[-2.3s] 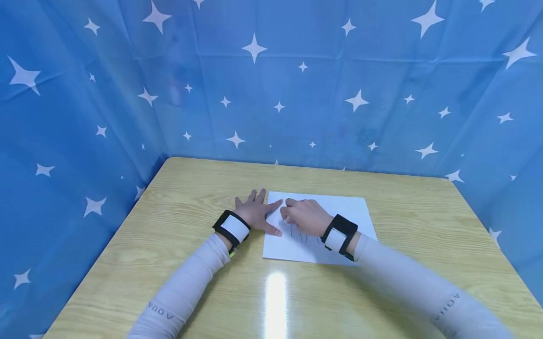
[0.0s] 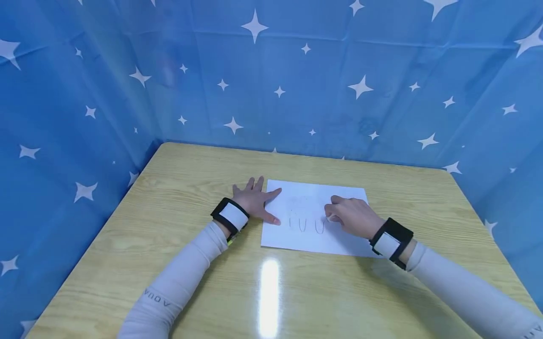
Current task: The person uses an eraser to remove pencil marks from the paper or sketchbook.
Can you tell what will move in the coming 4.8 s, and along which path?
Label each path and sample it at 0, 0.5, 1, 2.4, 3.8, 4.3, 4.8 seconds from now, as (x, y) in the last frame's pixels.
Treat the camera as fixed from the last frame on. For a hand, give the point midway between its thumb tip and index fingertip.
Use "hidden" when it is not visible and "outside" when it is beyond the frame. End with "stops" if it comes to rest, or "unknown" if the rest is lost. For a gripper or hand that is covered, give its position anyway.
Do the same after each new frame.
small white eraser: (329, 218) (304, 214) (284, 212) (293, 216) (326, 218) (298, 219) (305, 220)
right hand: (325, 219) (303, 216) (287, 212) (294, 216) (318, 221) (299, 222) unknown

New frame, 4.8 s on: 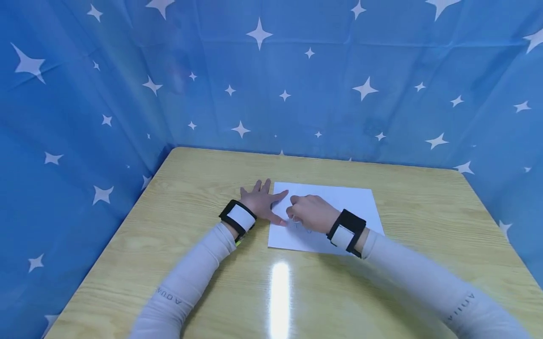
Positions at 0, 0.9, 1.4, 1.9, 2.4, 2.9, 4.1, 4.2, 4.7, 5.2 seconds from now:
small white eraser: (311, 221) (324, 223) (300, 219) (291, 220) (320, 220) (326, 224) (317, 224) (326, 224) (303, 224) (290, 223)

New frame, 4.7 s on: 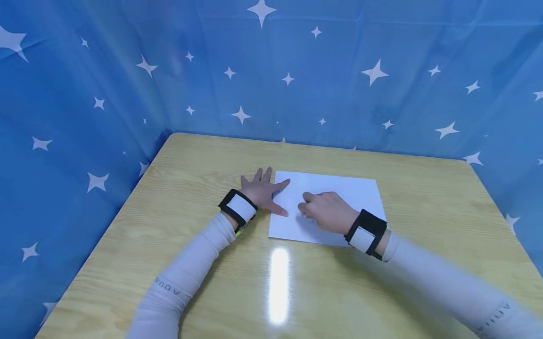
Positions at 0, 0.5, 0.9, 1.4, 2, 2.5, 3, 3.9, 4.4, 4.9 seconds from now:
small white eraser: (305, 216) (291, 214) (325, 216) (332, 216) (330, 217) (316, 218) (299, 216) (336, 218) (327, 218) (305, 218)
right hand: (307, 216) (296, 214) (320, 218) (329, 217) (328, 219) (315, 218) (303, 216) (334, 220) (325, 219) (306, 220)

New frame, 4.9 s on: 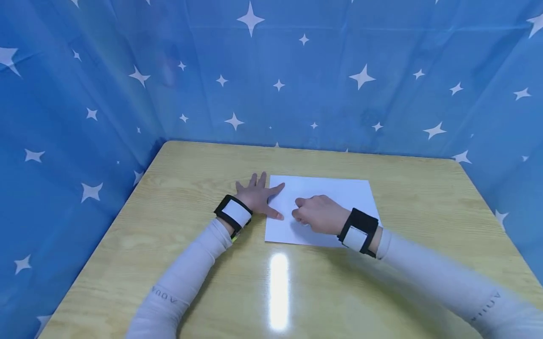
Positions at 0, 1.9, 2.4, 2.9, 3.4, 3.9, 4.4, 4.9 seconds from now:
small white eraser: (299, 220) (326, 221) (309, 220) (300, 219) (300, 219) (325, 222) (330, 221) (295, 190)
right hand: (300, 222) (321, 225) (309, 222) (303, 220) (302, 222) (318, 223) (324, 221) (297, 189)

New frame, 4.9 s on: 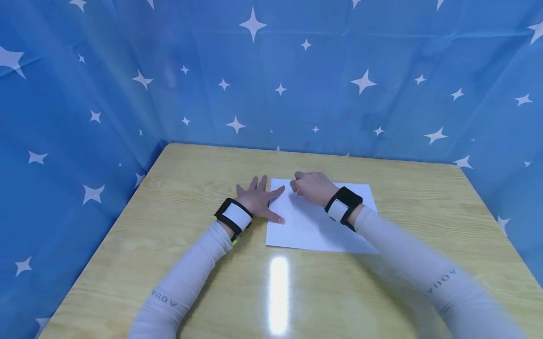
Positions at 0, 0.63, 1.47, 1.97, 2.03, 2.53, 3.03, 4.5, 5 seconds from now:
small white eraser: (296, 193) (329, 196) (327, 195) (311, 198) (324, 200) (306, 202) (297, 205) (335, 210) (323, 209)
right hand: (298, 193) (327, 197) (320, 195) (308, 199) (318, 199) (305, 202) (298, 202) (331, 211) (317, 212)

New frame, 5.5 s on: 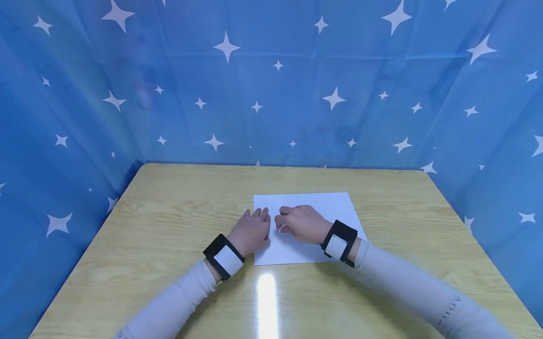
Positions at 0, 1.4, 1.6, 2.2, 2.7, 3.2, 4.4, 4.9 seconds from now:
small white eraser: (280, 229) (310, 216) (309, 213) (314, 210) (317, 211) (318, 212) (313, 198) (339, 177)
right hand: (286, 227) (305, 217) (302, 214) (313, 210) (314, 212) (314, 212) (310, 201) (335, 181)

